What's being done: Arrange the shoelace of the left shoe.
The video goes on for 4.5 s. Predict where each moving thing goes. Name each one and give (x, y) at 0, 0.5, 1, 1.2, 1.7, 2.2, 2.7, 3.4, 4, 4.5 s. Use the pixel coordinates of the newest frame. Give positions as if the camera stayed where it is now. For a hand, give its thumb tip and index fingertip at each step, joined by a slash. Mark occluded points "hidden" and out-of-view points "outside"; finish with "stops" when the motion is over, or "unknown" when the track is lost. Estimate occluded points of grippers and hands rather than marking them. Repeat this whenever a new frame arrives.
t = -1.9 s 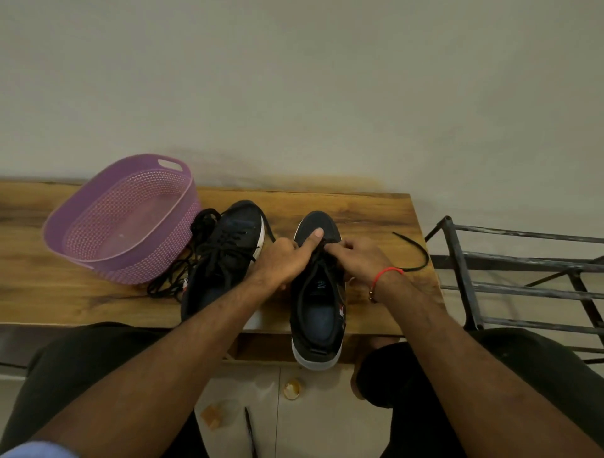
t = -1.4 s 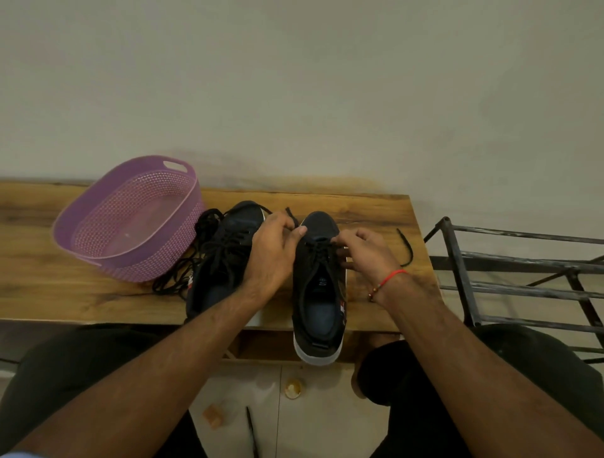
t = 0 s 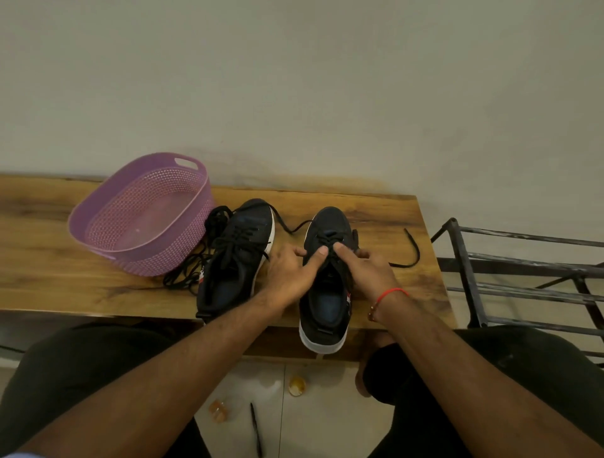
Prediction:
black sneaker lace: (329, 243) (322, 248) (324, 246) (323, 244) (325, 237) (317, 248) (323, 247) (324, 243) (318, 242) (319, 248)
left hand: (326, 245)/(305, 251) (308, 249)/(311, 254) (315, 238)/(314, 242) (307, 232)/(306, 227) (325, 215)/(324, 196) (304, 271)/(298, 293) (315, 254)/(314, 250) (323, 243)/(319, 247) (306, 237)/(304, 231) (279, 226)/(279, 220)
right hand: (336, 241)/(342, 255) (338, 240)/(334, 239) (342, 236)/(334, 230) (340, 235)/(331, 229) (323, 230)/(317, 243) (326, 233)/(323, 237) (325, 233)/(321, 234) (320, 239)/(320, 240) (330, 229)/(332, 237) (342, 259)/(349, 265)

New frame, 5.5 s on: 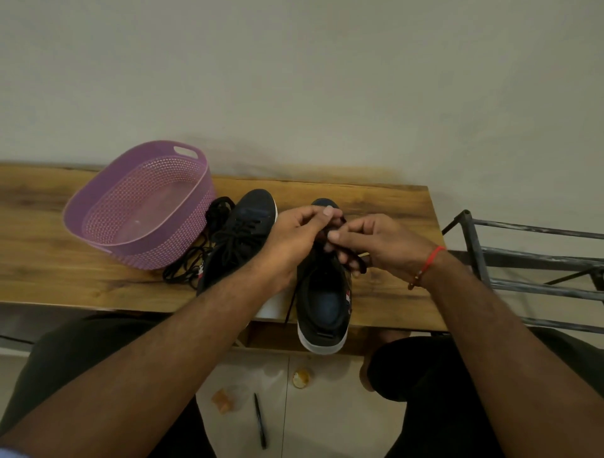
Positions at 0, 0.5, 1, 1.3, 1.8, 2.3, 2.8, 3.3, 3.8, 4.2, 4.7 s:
black sneaker lace: (330, 242) (357, 251) (336, 251) (330, 246) (328, 248) (328, 248) (331, 249) (330, 251) (327, 250) (321, 246) (322, 248)
left hand: (328, 208)/(340, 214) (362, 245)/(365, 247) (327, 233)/(322, 234) (327, 253)/(320, 246) (330, 259)/(316, 257) (321, 237)/(317, 236) (329, 249)/(325, 247) (329, 250)/(322, 246) (314, 236)/(310, 238) (278, 193)/(282, 199) (309, 252)/(311, 249)
right hand: (330, 235)/(326, 249) (380, 187)/(374, 184) (368, 201)/(361, 195) (341, 230)/(337, 227) (337, 242)/(333, 243) (339, 241)/(336, 243) (338, 241)/(334, 243) (334, 244)/(330, 246) stops

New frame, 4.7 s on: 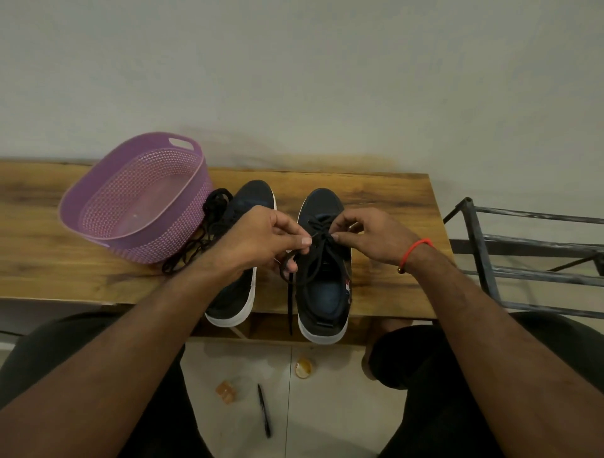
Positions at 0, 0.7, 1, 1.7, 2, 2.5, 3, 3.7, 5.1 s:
left hand: (308, 241)/(310, 239) (323, 238)/(314, 238) (322, 235)/(316, 235) (328, 238)/(313, 235) (318, 243)/(306, 233) (301, 246)/(306, 240) (302, 248)/(297, 249) (272, 226)/(298, 204) (323, 225)/(322, 224)
right hand: (333, 233)/(330, 233) (331, 234)/(326, 233) (330, 235)/(326, 233) (329, 237)/(323, 232) (333, 233)/(331, 234) (368, 214)/(367, 217) (334, 229)/(328, 228) (336, 229)/(330, 229) (335, 222)/(329, 222)

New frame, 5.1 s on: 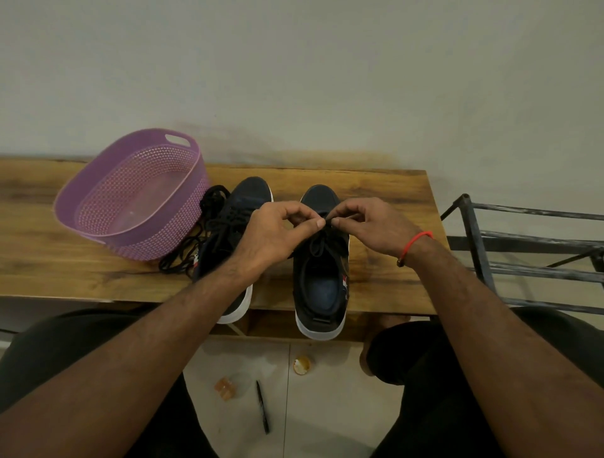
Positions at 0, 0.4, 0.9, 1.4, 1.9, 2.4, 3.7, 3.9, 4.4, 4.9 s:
black sneaker lace: (324, 234) (323, 232) (323, 233) (323, 234) (323, 234) (321, 232) (323, 232) (323, 229) (332, 196) (332, 196)
left hand: (321, 221)/(320, 220) (313, 232)/(307, 229) (317, 235)/(309, 232) (320, 233)/(311, 228) (321, 234)/(312, 224) (298, 218)/(309, 214) (312, 226)/(313, 217) (313, 233)/(314, 225) (289, 234)/(293, 226) (294, 243)/(305, 220)
right hand: (333, 218)/(327, 218) (335, 218)/(328, 219) (326, 227)/(329, 229) (323, 225)/(326, 228) (329, 231)/(325, 228) (350, 211)/(347, 210) (328, 236)/(334, 236) (329, 236)/(332, 236) (339, 247)/(348, 255) (340, 245)/(341, 234)

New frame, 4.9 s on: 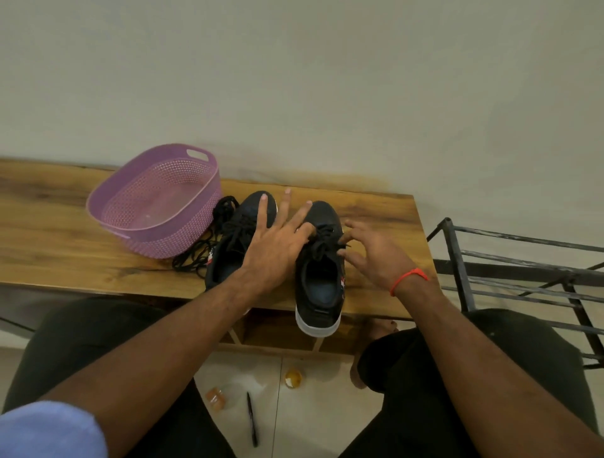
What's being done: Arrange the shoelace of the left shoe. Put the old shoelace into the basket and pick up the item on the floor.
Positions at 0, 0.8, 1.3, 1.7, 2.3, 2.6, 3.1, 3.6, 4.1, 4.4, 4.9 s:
black sneaker with white sole: (319, 269) (324, 259) (334, 240) (331, 219) stops
black sneaker with white sole: (235, 247) (272, 246) (286, 228) (274, 227) stops
loose tangled black shoelace: (193, 257) (193, 257) (193, 257) (201, 256) (212, 256) (215, 247) (145, 176) (165, 220) (161, 220) stops
coiled black shoelace bundle: (226, 209) (226, 209) (226, 209) (226, 209) (220, 219) (227, 211) (195, 145) (183, 194) (181, 201) stops
left hand: (298, 248)/(308, 229) (287, 239)/(262, 210) (303, 215)/(277, 196) (220, 260)/(218, 222) (210, 262)/(212, 249) (220, 242)/(219, 237) (144, 169)/(144, 163) (170, 215)/(169, 202) (167, 186)/(172, 182) (191, 211)/(193, 208) (222, 264)/(216, 253)
right hand: (338, 251)/(338, 242) (337, 250)/(335, 223) (343, 230)/(343, 206) (278, 211)/(268, 191) (228, 227)/(220, 212) (230, 217)/(225, 211) (191, 155)/(188, 145) (184, 194)/(176, 184) (198, 172)/(187, 169) (234, 202)/(221, 195) (261, 248)/(247, 240)

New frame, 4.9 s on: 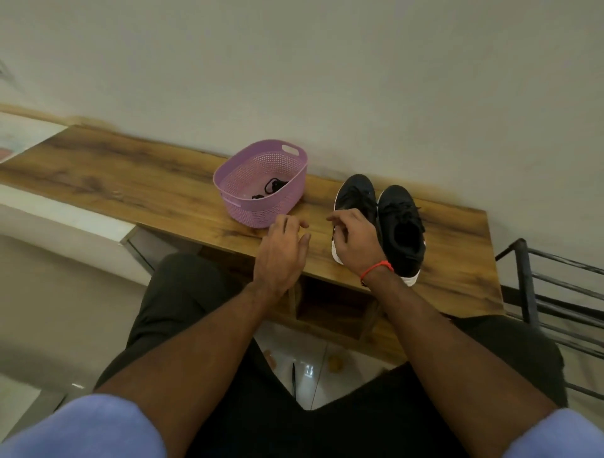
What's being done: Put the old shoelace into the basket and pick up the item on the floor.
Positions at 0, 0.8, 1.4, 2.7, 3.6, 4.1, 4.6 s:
black pen: (293, 380) (293, 375) (293, 371) (279, 307) (244, 142) hidden hidden
small yellow jar: (334, 364) (334, 362) (334, 361) (313, 318) (291, 145) (276, 169) (267, 171)
left hand: (309, 233)/(305, 224) (283, 316)/(281, 316) (298, 369)/(285, 374) (281, 311)/(278, 310) (246, 145)/(242, 144) (241, 185)/(243, 176) (244, 186)/(244, 179)
right hand: (340, 227)/(329, 219) (317, 327)/(311, 327) (330, 354)/(333, 349) (308, 322)/(308, 300) (286, 150)/(293, 126) (275, 166)/(270, 152) (260, 164)/(261, 160)

